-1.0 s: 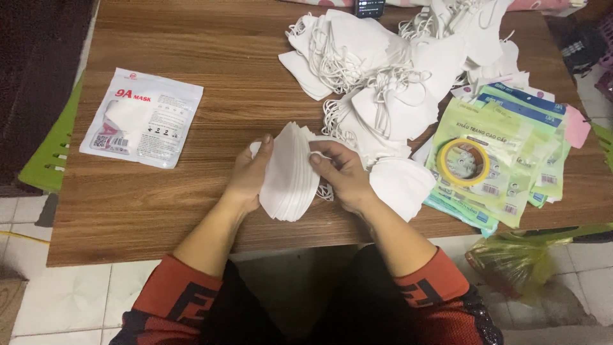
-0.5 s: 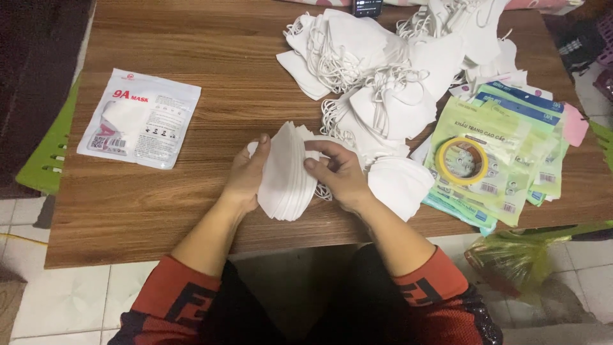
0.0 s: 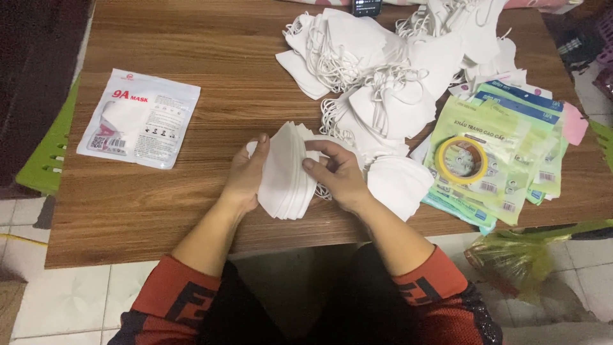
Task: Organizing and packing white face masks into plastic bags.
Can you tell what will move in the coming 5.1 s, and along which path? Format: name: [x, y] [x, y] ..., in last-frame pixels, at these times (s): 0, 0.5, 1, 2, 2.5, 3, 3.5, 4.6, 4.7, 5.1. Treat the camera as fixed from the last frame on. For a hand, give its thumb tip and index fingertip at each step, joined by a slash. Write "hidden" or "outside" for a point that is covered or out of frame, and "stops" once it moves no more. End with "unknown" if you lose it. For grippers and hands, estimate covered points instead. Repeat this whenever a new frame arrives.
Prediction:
stack of white face masks: [287, 172] [287, 172] [287, 172] [290, 140] [305, 151] [300, 149] [250, 123] [235, 118] stops
yellow tape roll: [461, 159] [461, 159] [461, 159] [461, 159] [461, 159] [461, 159] [461, 159] [452, 108] [457, 111] [457, 111]
left hand: [264, 135]/[272, 149] [265, 135]/[272, 145] [264, 134]/[273, 146] [267, 165]/[244, 122] [279, 174]/[275, 149] [280, 164]/[278, 147] [251, 147]/[242, 135] [239, 138]/[226, 130] stops
right hand: [307, 163]/[304, 145] [309, 162]/[306, 147] [311, 160]/[307, 144] [308, 161]/[324, 134] [308, 169]/[316, 158] [309, 168]/[307, 153] [394, 140]/[400, 121] [457, 128]/[465, 103] [468, 136]/[494, 106] [478, 160]/[517, 149]

